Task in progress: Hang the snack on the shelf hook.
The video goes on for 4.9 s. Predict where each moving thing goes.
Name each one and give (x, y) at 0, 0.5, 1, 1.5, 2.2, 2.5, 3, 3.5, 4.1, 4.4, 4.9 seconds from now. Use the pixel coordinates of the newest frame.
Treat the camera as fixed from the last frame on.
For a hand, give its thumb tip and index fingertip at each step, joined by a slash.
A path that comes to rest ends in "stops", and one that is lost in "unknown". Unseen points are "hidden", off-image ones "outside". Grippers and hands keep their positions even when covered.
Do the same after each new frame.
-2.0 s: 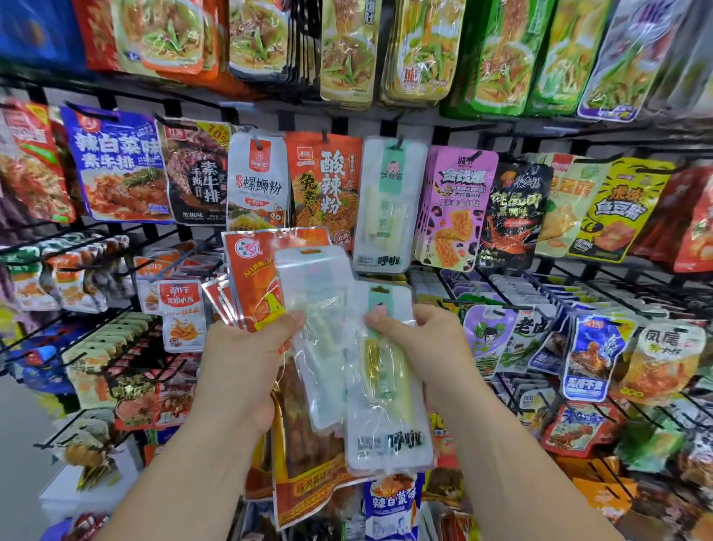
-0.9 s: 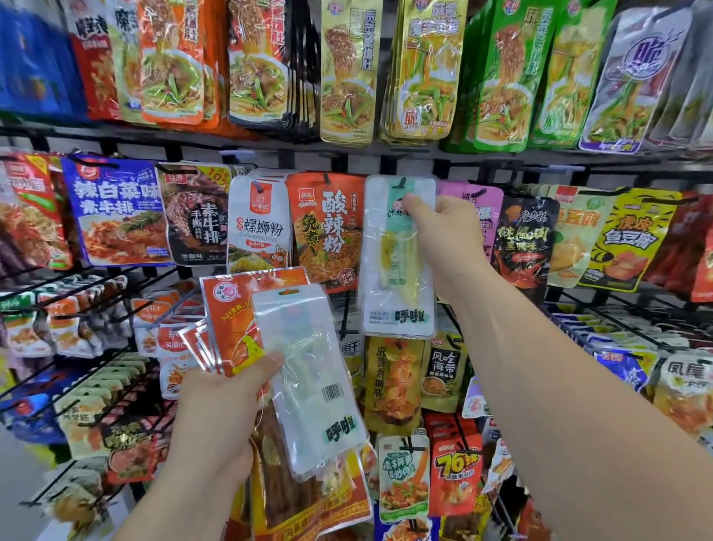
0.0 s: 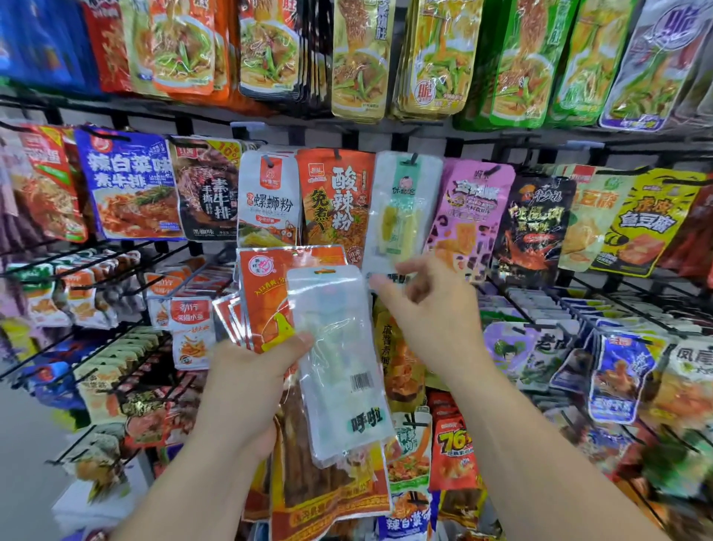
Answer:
translucent white snack packet with green label: (340, 363) (373, 384) (403, 368) (383, 385) (415, 240) (409, 229) (406, 227) (398, 224) stops
bunch of orange-red spicy stick packets: (301, 402) (331, 428) (332, 416) (330, 415) (322, 386) (314, 383) (310, 382) (315, 380) (393, 453) outside outside
left hand: (310, 336)/(307, 329) (334, 357)/(335, 353) (327, 340)/(295, 378) (334, 347)/(329, 348) (316, 318)/(295, 337) (309, 321)/(284, 342) (305, 319)/(272, 347) (309, 327)/(275, 348) (404, 411)/(383, 390) (585, 512)/(522, 474) outside
right hand: (375, 276)/(397, 271) (359, 353)/(366, 343) (405, 340)/(407, 352) (360, 360)/(386, 321) (417, 179)/(413, 221) (415, 162)/(421, 193) (422, 173)/(433, 200) (414, 189)/(424, 225) (403, 349)/(412, 361) (561, 436)/(540, 435) outside

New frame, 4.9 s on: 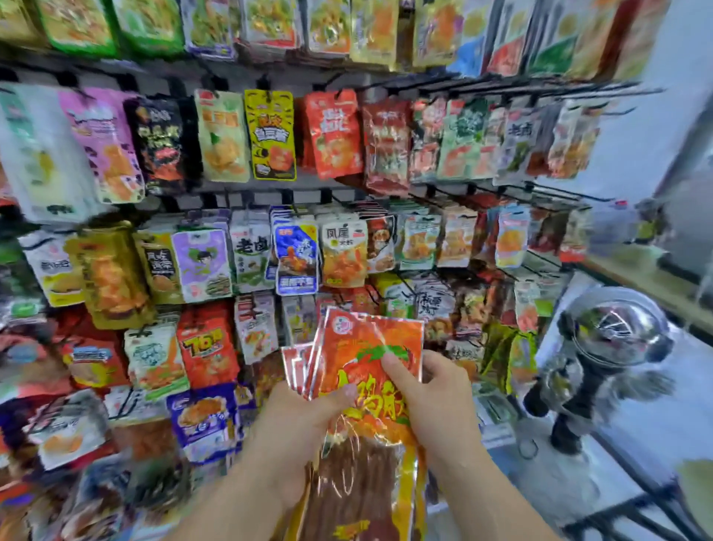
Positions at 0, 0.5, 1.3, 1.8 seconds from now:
bunch of orange-red spicy stick packets: (362, 441) (413, 449) (380, 413) (346, 445)
left hand: (356, 389)/(338, 394) (420, 387)/(388, 404) (368, 374)/(364, 379) (324, 404)/(321, 400)
right hand: (384, 352)/(392, 379) (433, 392)/(467, 417) (384, 367)/(382, 366) (343, 392)/(340, 385)

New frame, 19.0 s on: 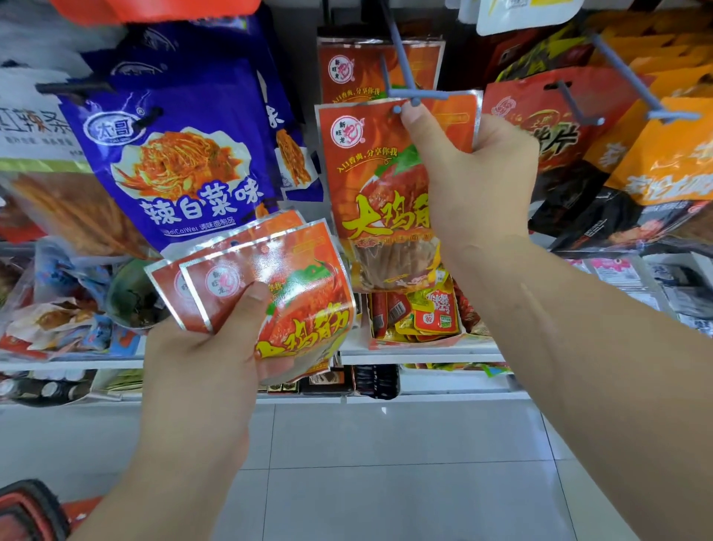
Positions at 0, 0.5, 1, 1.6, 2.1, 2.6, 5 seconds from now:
bunch of orange-red spicy stick packets: hidden hidden (291, 300) (345, 297) (326, 280) (270, 283) (358, 258)
orange-red spicy stick packet: (396, 195) (388, 164) (380, 133) (380, 133) (380, 133) (380, 133) hidden
orange-red spicy stick packet: hidden hidden (314, 307) (385, 317) (415, 276) (396, 204) (381, 118)

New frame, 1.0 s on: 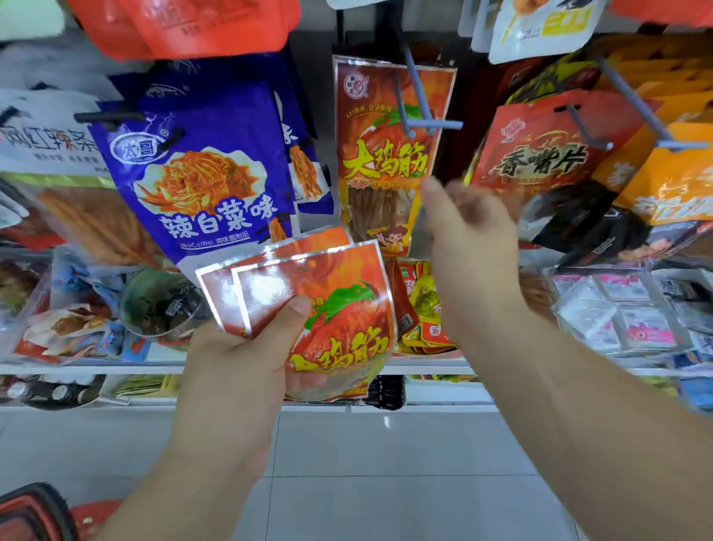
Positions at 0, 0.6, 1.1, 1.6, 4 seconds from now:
bunch of orange-red spicy stick packets: (303, 315) (356, 313) (337, 296) (283, 298) (370, 275)
orange-red spicy stick packet: (325, 321) (394, 332) (425, 292) (407, 222) (393, 138)
left hand: (303, 279)/(303, 291) (347, 283)/(374, 303) (304, 257)/(325, 279) (223, 248)/(254, 260) (321, 223)/(345, 236)
right hand: (425, 170)/(437, 177) (418, 282)/(415, 281) (446, 236)/(445, 243) (433, 138)/(428, 145) (461, 100)/(454, 153)

